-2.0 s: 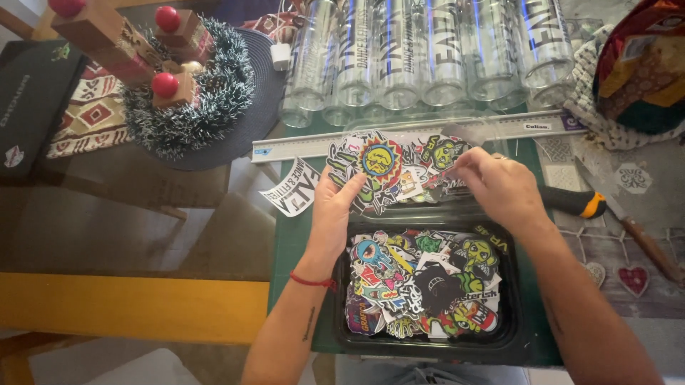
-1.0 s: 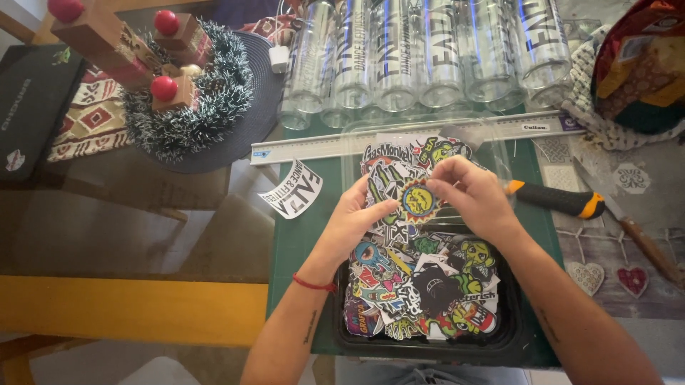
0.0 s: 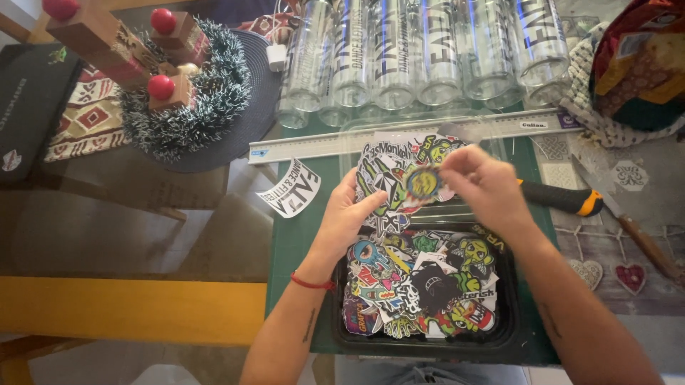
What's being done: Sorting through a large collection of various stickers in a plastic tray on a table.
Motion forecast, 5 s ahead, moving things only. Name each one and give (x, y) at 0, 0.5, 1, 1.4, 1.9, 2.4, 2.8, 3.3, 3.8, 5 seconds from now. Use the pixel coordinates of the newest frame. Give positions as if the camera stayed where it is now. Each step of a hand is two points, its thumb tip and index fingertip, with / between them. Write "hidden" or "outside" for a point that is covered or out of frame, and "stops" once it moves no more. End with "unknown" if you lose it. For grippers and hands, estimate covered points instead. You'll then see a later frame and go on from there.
round sun sticker: (424, 184) (461, 184) stops
red round sticker: hidden (418, 178) (424, 188) (432, 189) (436, 168) (439, 145) (473, 129) (448, 154) (451, 147) (451, 147)
orange tiger sticker: hidden hidden hidden (414, 181) (419, 169) (419, 169) (419, 169) (419, 169) (419, 169) (475, 151)
green and red flame sticker: hidden (405, 182) (412, 194) (416, 198) (411, 198) (410, 196) (408, 190) (408, 191) (408, 191) (414, 194)
right hand: (442, 177)/(443, 169) (483, 171)/(487, 155) (441, 177)/(443, 168) (436, 186)/(437, 184) (452, 175)/(441, 162) (452, 169)/(454, 140) (486, 143)/(490, 139) (462, 169)/(457, 168) (460, 176)/(457, 160) (482, 162)/(491, 166)

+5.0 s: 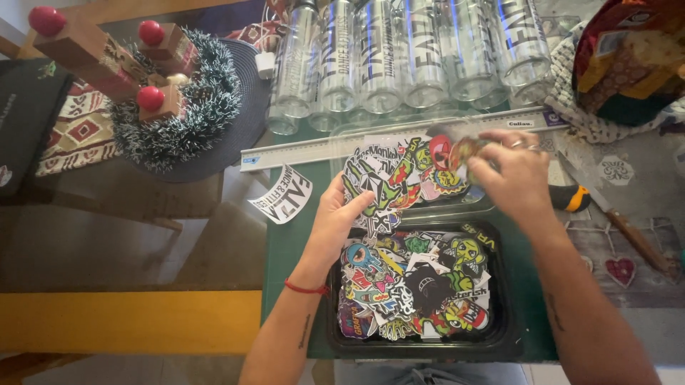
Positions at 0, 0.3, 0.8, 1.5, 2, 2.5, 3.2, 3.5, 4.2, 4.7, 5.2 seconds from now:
stack of assorted stickers: (371, 194) (372, 194) (372, 195) (373, 195) (373, 196) (385, 204) (381, 197) (380, 197) (389, 207) (397, 208) (383, 202)
red round sticker: (441, 150) (441, 150) (441, 150) (433, 158) (444, 148) (456, 159) stops
orange tiger sticker: (463, 152) (456, 165) hidden hidden hidden hidden hidden hidden hidden hidden hidden
green and red flame sticker: (405, 196) (405, 196) (405, 197) (406, 196) (406, 197) (417, 189) (453, 150) (448, 151) stops
small black and white logo sticker: (372, 186) (373, 186) (373, 187) (373, 187) (373, 188) (386, 196) (381, 192) (380, 192) (392, 199) (395, 190) (442, 165)
green Monster claw sticker: (366, 182) (366, 182) (366, 183) (365, 185) (366, 185) (380, 193) (377, 188) (376, 188) (384, 196) (387, 199) (381, 189)
left hand: (369, 191)/(365, 169) (373, 192)/(367, 167) (373, 191)/(370, 169) (374, 192)/(371, 168) (373, 192)/(370, 170) (386, 202)/(383, 173) (378, 197)/(377, 173) (378, 197)/(377, 173) (391, 206)/(390, 178) (401, 218)/(402, 188) (384, 203)/(383, 179)
right hand: (471, 163)/(480, 166) (467, 186)/(478, 151) (451, 178)/(454, 165) (434, 183)/(433, 164) (430, 181)/(435, 154) (425, 185)/(432, 181) (476, 153)/(464, 145) (456, 165)/(461, 159) (413, 204)/(418, 168) (404, 209)/(396, 181) (449, 166)/(453, 159)

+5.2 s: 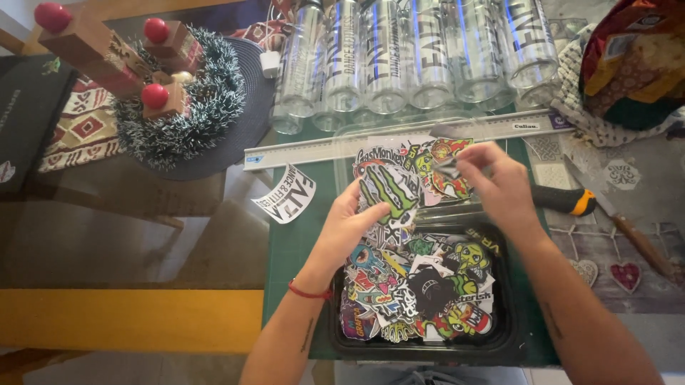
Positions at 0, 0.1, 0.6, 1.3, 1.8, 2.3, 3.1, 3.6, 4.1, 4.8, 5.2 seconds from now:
stack of assorted stickers: (387, 203) (387, 202) (397, 209) (399, 213) (378, 189) (381, 189) (396, 210) (375, 194) (381, 195) (394, 212) (396, 213)
green Monster claw sticker: (387, 190) (386, 189) (397, 196) (396, 187) (445, 143) (417, 168) stops
white sticker with black graphic: hidden hidden hidden hidden (388, 178) (391, 179) (409, 207) (388, 183) (393, 187) (410, 199) (413, 204)
left hand: (388, 204)/(387, 180) (385, 201)/(384, 178) (399, 212)/(400, 190) (400, 214)/(396, 178) (384, 197)/(372, 163) (383, 199)/(373, 170) (404, 213)/(402, 181) (383, 205)/(366, 162) (386, 202)/(371, 163) (404, 218)/(394, 175) (403, 218)/(394, 174)
right hand: (455, 168)/(458, 161) (448, 180)/(451, 163) (422, 197)/(428, 188) (410, 213)/(422, 192) (458, 164)/(459, 172) (435, 177)/(435, 163) (421, 198)/(407, 189) (466, 162)/(461, 146) (438, 180)/(432, 167) (414, 214)/(419, 184) (422, 196)/(429, 194)

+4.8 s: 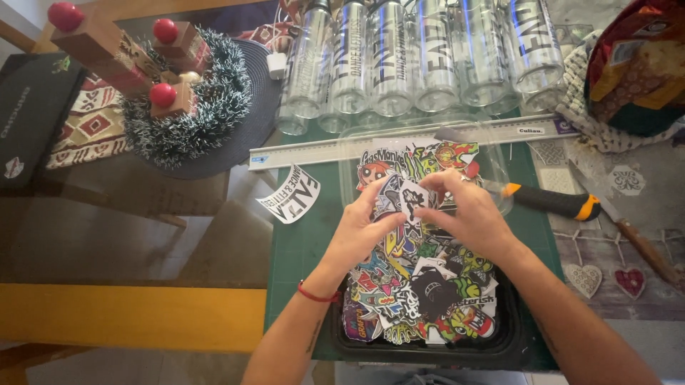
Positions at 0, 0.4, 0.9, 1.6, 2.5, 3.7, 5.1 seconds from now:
stack of assorted stickers: (398, 214) (400, 215) (384, 196) (395, 209) (394, 205) (356, 177) (404, 213)
white sticker with black graphic: (414, 201) (417, 206) (450, 161) (445, 162) stops
black and white Fox lettering sticker: hidden (398, 196) (390, 184) (403, 196) (403, 191) (414, 188) hidden
Bugs Bunny sticker: hidden hidden hidden hidden hidden (350, 163) (410, 199)
yellow 46 sticker: hidden hidden hidden hidden hidden (371, 185) (418, 227)
left hand: (408, 220)/(398, 177) (407, 220)/(398, 176) (380, 199)/(366, 160) (404, 215)/(393, 172) (384, 200)/(376, 168) (345, 185)/(332, 161) (405, 228)/(400, 178)
right hand: (418, 216)/(423, 186) (426, 198)/(433, 197) (465, 162)/(469, 162) (424, 208)/(427, 176) (416, 219)/(418, 176) (427, 199)/(420, 170) (432, 196)/(442, 189)

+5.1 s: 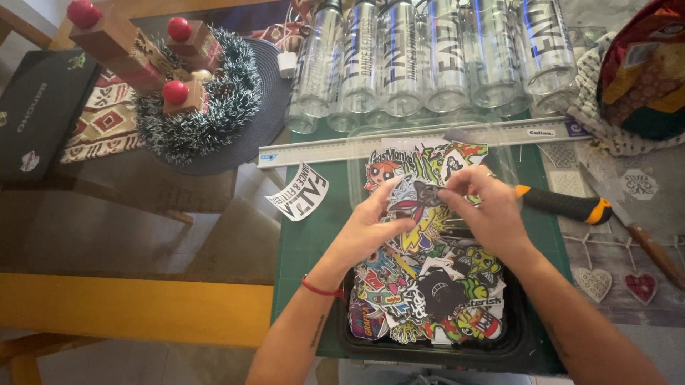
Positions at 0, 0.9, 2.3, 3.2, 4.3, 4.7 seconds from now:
stack of assorted stickers: (412, 213) (399, 201) (363, 175) (418, 220) (391, 193) (413, 205)
Bugs Bunny sticker: (418, 199) (419, 190) (455, 152) hidden hidden hidden
Rick face sticker: (402, 190) (386, 180) (355, 164) (419, 199) (441, 175) (435, 174)
yellow 46 sticker: (426, 227) (405, 219) (377, 182) (417, 234) (395, 193) (417, 203)
left hand: (412, 228)/(409, 178) (395, 207)/(387, 164) (370, 181)/(351, 153) (422, 231)/(416, 189) (395, 197)/(381, 161) (408, 219)/(401, 181)
right hand: (440, 197)/(451, 189) (450, 190)/(440, 180) (476, 168)/(464, 158) (430, 215)/(436, 189) (461, 176)/(461, 149) (431, 210)/(448, 203)

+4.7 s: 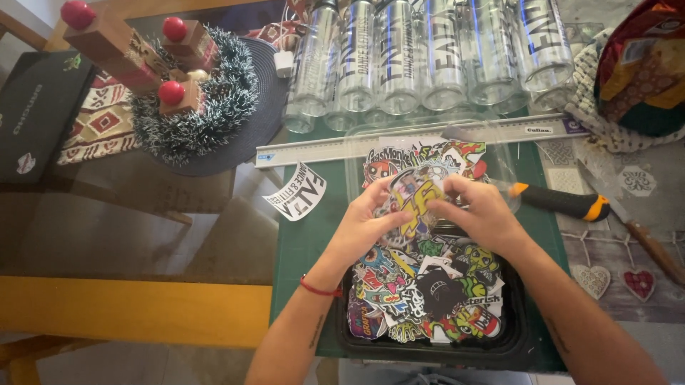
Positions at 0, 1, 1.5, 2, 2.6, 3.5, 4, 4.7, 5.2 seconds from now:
stack of assorted stickers: (411, 203) (406, 197) (390, 181) (386, 182) (400, 193) (388, 190) (395, 197) (379, 187) (403, 204)
yellow 46 sticker: (415, 201) (419, 194) (466, 159) (448, 177) (425, 151) stops
cartoon sticker with yellow horns: hidden hidden (396, 167) (391, 165) (412, 179) (462, 161) (461, 155) hidden hidden
blue and yellow cartoon sticker: hidden hidden (394, 189) (394, 189) (405, 201) (406, 186) (416, 189) (450, 159) (457, 157)
pink Dentist sticker: hidden hidden hidden (369, 184) (374, 182) (381, 180) (386, 183) (382, 171) (409, 192)
left hand: (406, 218)/(399, 180) (405, 209)/(395, 182) (389, 192)/(378, 171) (378, 187)/(362, 166) (404, 203)/(393, 179) (389, 195)/(380, 176) (393, 196)/(383, 176) (368, 179)/(363, 169) (407, 201)/(403, 188)
right hand: (429, 208)/(446, 201) (435, 196)/(438, 186) (478, 161)/(481, 162) (461, 180)/(464, 158) (441, 188)/(439, 180) (475, 163)/(470, 153) (442, 185)/(445, 176) (467, 167)/(467, 174) (429, 201)/(436, 185)

